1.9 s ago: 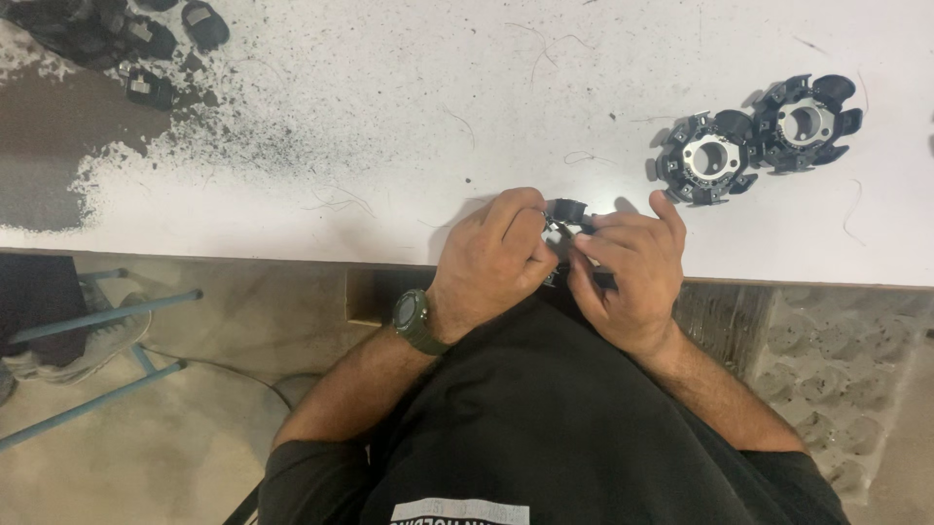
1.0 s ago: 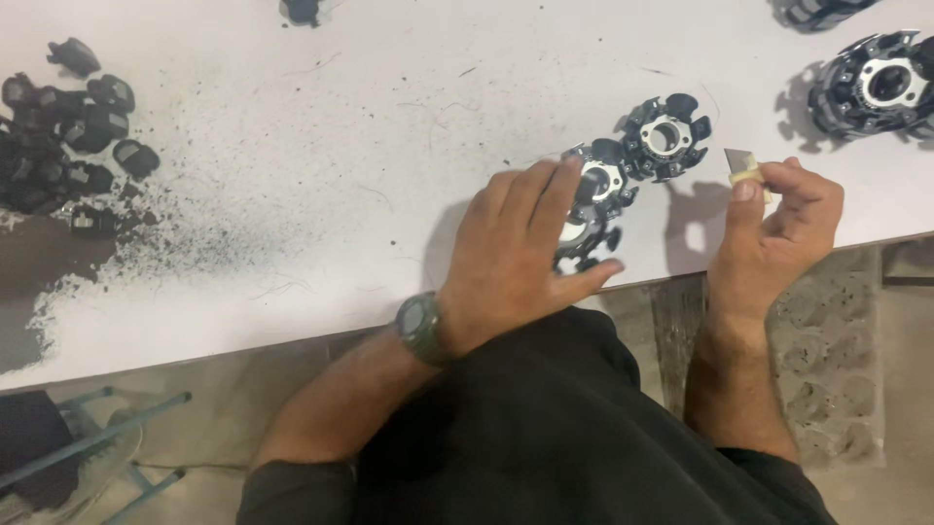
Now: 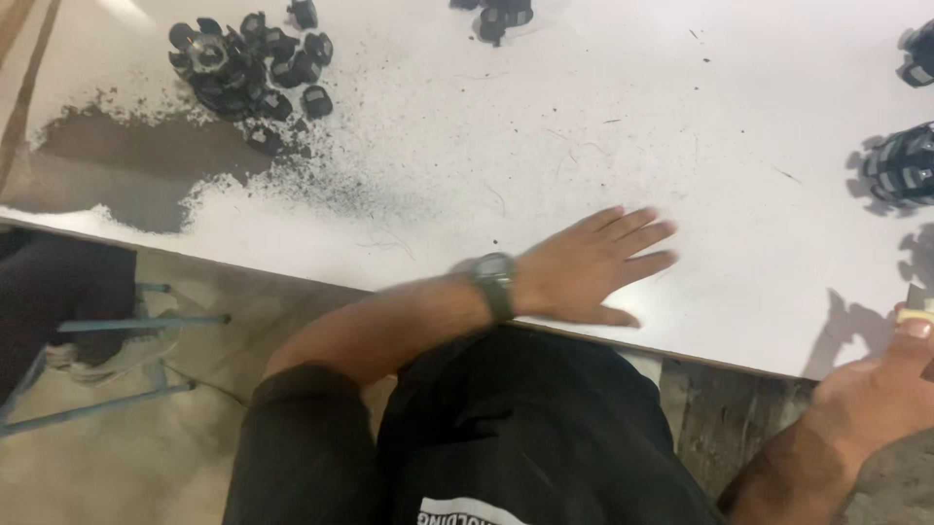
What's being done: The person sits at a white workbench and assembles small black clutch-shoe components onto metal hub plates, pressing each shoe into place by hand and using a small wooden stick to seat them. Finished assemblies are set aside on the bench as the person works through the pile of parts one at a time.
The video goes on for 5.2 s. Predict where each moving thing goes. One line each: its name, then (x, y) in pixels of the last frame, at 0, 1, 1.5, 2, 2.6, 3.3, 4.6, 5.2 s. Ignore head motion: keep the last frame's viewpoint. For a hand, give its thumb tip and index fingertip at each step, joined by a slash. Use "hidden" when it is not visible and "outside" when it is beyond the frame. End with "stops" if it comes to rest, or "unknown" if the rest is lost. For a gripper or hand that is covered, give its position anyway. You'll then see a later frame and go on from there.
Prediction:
small blade with pale taped handle: (915, 308) (925, 336) outside outside (924, 493) (760, 485) (716, 457) (749, 452)
black lobed assembly with metal hub: (209, 55) (209, 55) (197, 70) (373, 209) (647, 412) (660, 419) (651, 401) (656, 405)
black lobed assembly with metal hub: (220, 83) (220, 83) (223, 106) (319, 176) (448, 269) stops
black lobed assembly with metal hub: (231, 102) (231, 102) (241, 126) hidden hidden hidden hidden hidden
cluster of small black plastic pieces: (287, 61) (282, 69) (280, 105) stops
left hand: (639, 319)/(670, 252) (306, 101)/(284, 68) (72, 88)/(91, 65) (407, 304)/(316, 195) outside/(779, 451) (718, 481)/(718, 454) (673, 427)/(674, 417) (675, 422)/(688, 384)
right hand: (911, 318)/(907, 305) (921, 365)/(926, 350) (914, 377)/(922, 355) outside outside (746, 488)/(778, 490) (702, 450)/(724, 451) (728, 441)/(753, 444)

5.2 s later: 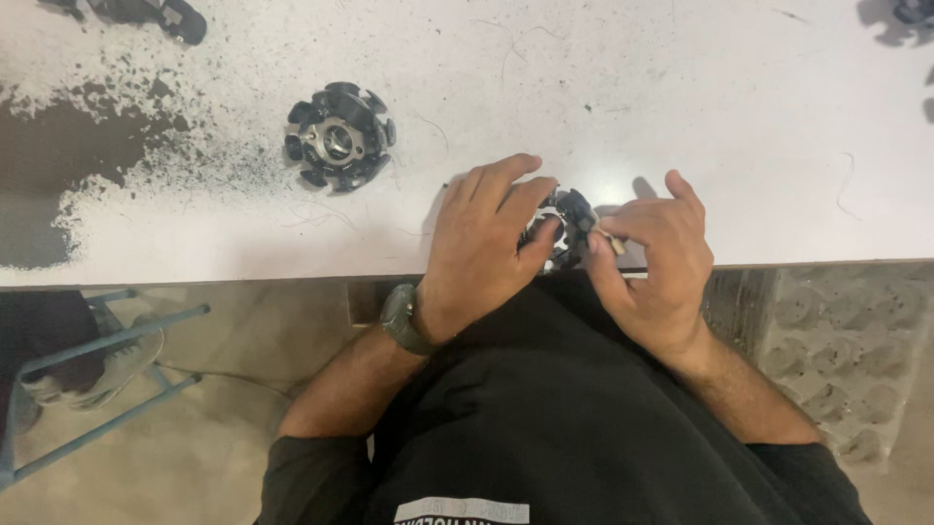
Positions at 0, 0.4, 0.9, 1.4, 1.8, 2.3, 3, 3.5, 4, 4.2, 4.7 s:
small blade with pale taped handle: (607, 235) (614, 237) (627, 243) (610, 248) (609, 244) (598, 233) (724, 159) (618, 227) (604, 207) (598, 205) (593, 200)
black lobed assembly with metal hub: (553, 230) (559, 234) (572, 242) (579, 242) (582, 239) (584, 234) outside stops
black lobed assembly with metal hub: (337, 139) (337, 139) (337, 139) (337, 139) (337, 139) (337, 139) (454, 163) (547, 212) (552, 211) (556, 209) (556, 203)
left hand: (545, 225)/(546, 184) (550, 230)/(554, 196) (566, 250)/(577, 230) (572, 223)/(570, 206) (564, 237)/(567, 214) (563, 239)/(565, 217) (506, 202)/(469, 63) (567, 228)/(576, 191) (564, 209)/(559, 189) (569, 209)/(556, 194) (563, 200)/(558, 183)
right hand: (594, 232)/(605, 223) (600, 233)/(613, 224) (612, 236)/(624, 224) (604, 247)/(615, 238) (606, 241)/(616, 234) (596, 243)/(606, 233) (717, 169)/(741, 166) (611, 228)/(626, 218) (598, 221)/(609, 204) (597, 218)/(607, 202) (594, 212)/(601, 203)

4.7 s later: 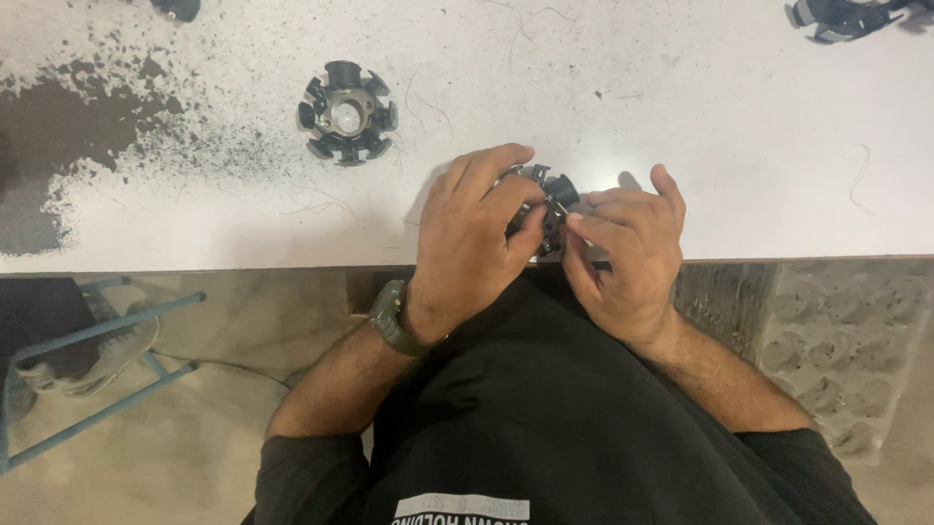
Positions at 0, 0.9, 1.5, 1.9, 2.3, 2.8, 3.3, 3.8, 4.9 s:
small blade with pale taped handle: (569, 216) (582, 222) (587, 215) (572, 214) (571, 220) (557, 239) (558, 229) (545, 221) (605, 206)
black lobed assembly with metal hub: (537, 211) (533, 200) (505, 211) (514, 216) (517, 222) (523, 233) (521, 226) (518, 225) (570, 204)
left hand: (538, 216)/(532, 200) (539, 205)/(530, 188) (510, 208)/(494, 189) (513, 201)/(506, 179) (505, 206)/(511, 192) (514, 211)/(516, 194) (514, 210)/(513, 194) (510, 220)/(512, 200) (558, 194)/(562, 172)
right hand: (571, 226)/(575, 220) (572, 224)/(584, 215) (572, 211)/(585, 205) (560, 210)/(567, 202) (558, 216)/(567, 205) (556, 234)/(561, 229) (555, 227)/(560, 222) (550, 231)/(554, 225) (598, 204)/(603, 193)

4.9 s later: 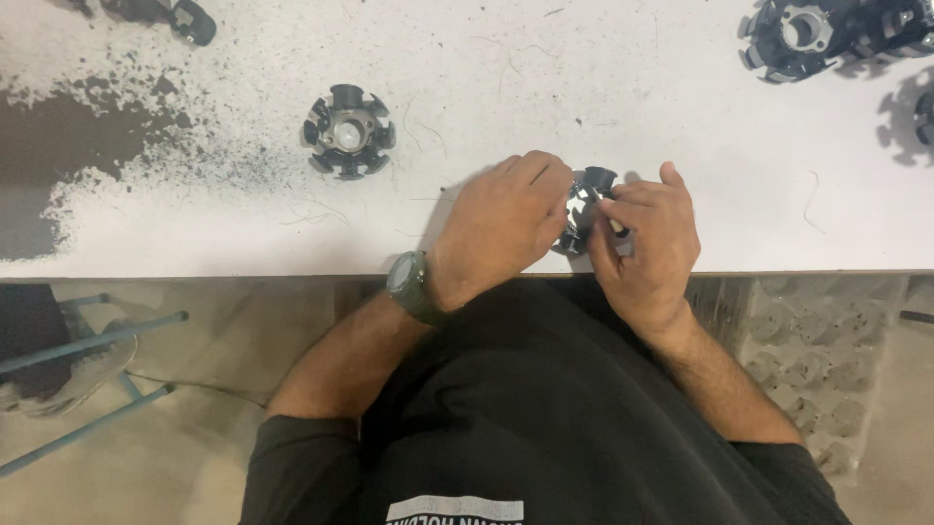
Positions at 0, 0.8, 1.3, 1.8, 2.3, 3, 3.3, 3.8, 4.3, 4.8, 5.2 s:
small blade with pale taped handle: (609, 219) (687, 157) (609, 221) (580, 212) (589, 210) (592, 211) (598, 185) (603, 113) (606, 105) (565, 160) (536, 181)
black lobed assembly with metal hub: (582, 210) (653, 163) outside stops
black lobed assembly with metal hub: (347, 133) (416, 151) (510, 214) (514, 221) (515, 217) (508, 218) (515, 205) (503, 123) (504, 118) (494, 150) (476, 161)
left hand: (564, 206)/(568, 185) (452, 188)/(381, 74) (515, 231)/(528, 201) (517, 222)/(527, 202) (500, 216)/(523, 173) (456, 181)/(452, 149) (517, 204)/(530, 178) (507, 145)/(507, 104) (521, 127)/(505, 100) (501, 159)/(493, 134) (480, 165)/(478, 142)
right hand: (601, 217)/(607, 205) (681, 167)/(692, 163) (612, 219)/(628, 208) (579, 217)/(592, 204) (589, 216)/(605, 205) (593, 218)/(609, 206) (600, 193)/(614, 183) (606, 127)/(624, 121) (607, 118)/(626, 106) (556, 174)/(575, 144) (529, 194)/(535, 166)

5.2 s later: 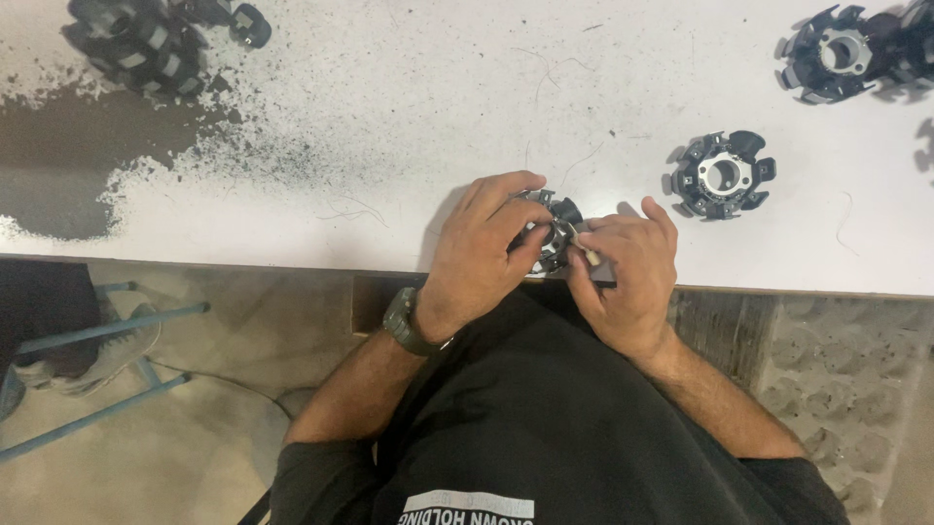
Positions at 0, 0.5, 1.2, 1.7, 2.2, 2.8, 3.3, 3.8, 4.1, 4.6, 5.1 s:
small blade with pale taped handle: (582, 245) (566, 247) (547, 240) (568, 235) (571, 245) (576, 246) (554, 260) (548, 262) (536, 258) (817, 250) (920, 258)
black lobed assembly with metal hub: (722, 175) (722, 175) (722, 175) (722, 175) (722, 175) (722, 175) (722, 175) (722, 175) (722, 175) (722, 175) (917, 117)
black lobed assembly with metal hub: (543, 232) (532, 235) (521, 236) (517, 241) (519, 251) (522, 251) (529, 255) (525, 257) (525, 257) (608, 260) (905, 83)
left hand: (543, 232)/(544, 217) (542, 236)/(533, 227) (524, 235)/(519, 225) (512, 234)/(513, 208) (515, 231)/(517, 214) (510, 245)/(516, 229) (518, 235)/(518, 223) (507, 248)/(506, 235) (508, 247)/(507, 231) (635, 295)/(639, 200) (858, 178)/outside
right hand: (575, 252)/(584, 237) (560, 250)/(567, 236) (552, 247)/(550, 240) (561, 235)/(569, 223) (559, 243)/(569, 231) (561, 245)/(571, 232) (551, 262)/(556, 252) (546, 259)/(550, 251) (546, 259)/(541, 251) (802, 265)/(845, 264) (912, 270)/outside

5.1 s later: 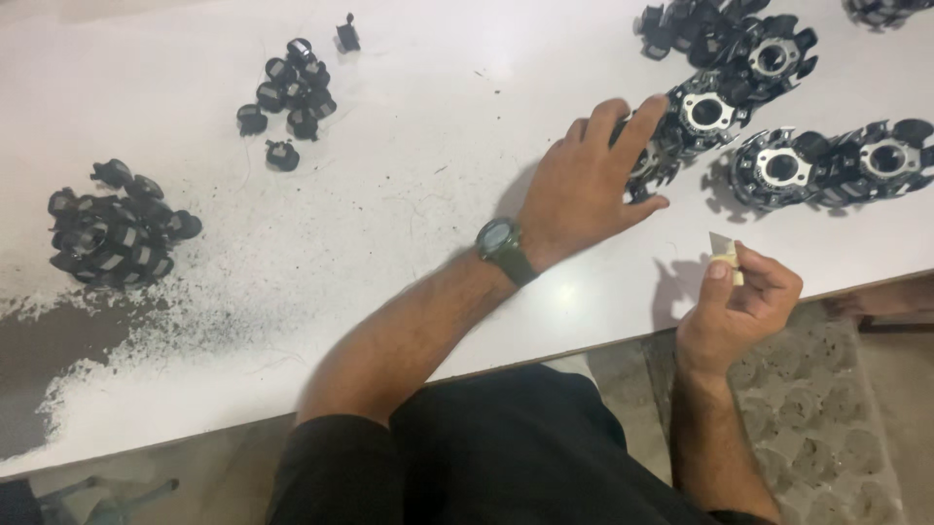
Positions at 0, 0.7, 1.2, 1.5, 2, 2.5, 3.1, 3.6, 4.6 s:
small blade with pale taped handle: (724, 255) (776, 244) (681, 234) (437, 274) (509, 280) (555, 290) (500, 333) (495, 342) (489, 329)
black lobed assembly with metal hub: (91, 236) (91, 236) (91, 236) (112, 244) (315, 278) (457, 333) (461, 330) (456, 330) (449, 323)
black lobed assembly with metal hub: (109, 257) (109, 257) (109, 257) (140, 262) (241, 267) (335, 272) stops
left hand: (651, 211)/(651, 110) (741, 241)/(774, 120) (9, 205)/outside (83, 245)/(111, 234) (374, 291)/(311, 213) (492, 381)/(478, 285) (469, 336)/(459, 321) (466, 344)/(461, 333) (460, 327)/(450, 318)
right hand: (720, 266)/(744, 261) (765, 261)/(775, 250) (675, 253)/(696, 241) (447, 286)/(448, 272) (515, 288)/(521, 269) (559, 306)/(579, 284) (499, 341)/(503, 327) (492, 342)/(491, 331) (491, 339)/(491, 329)

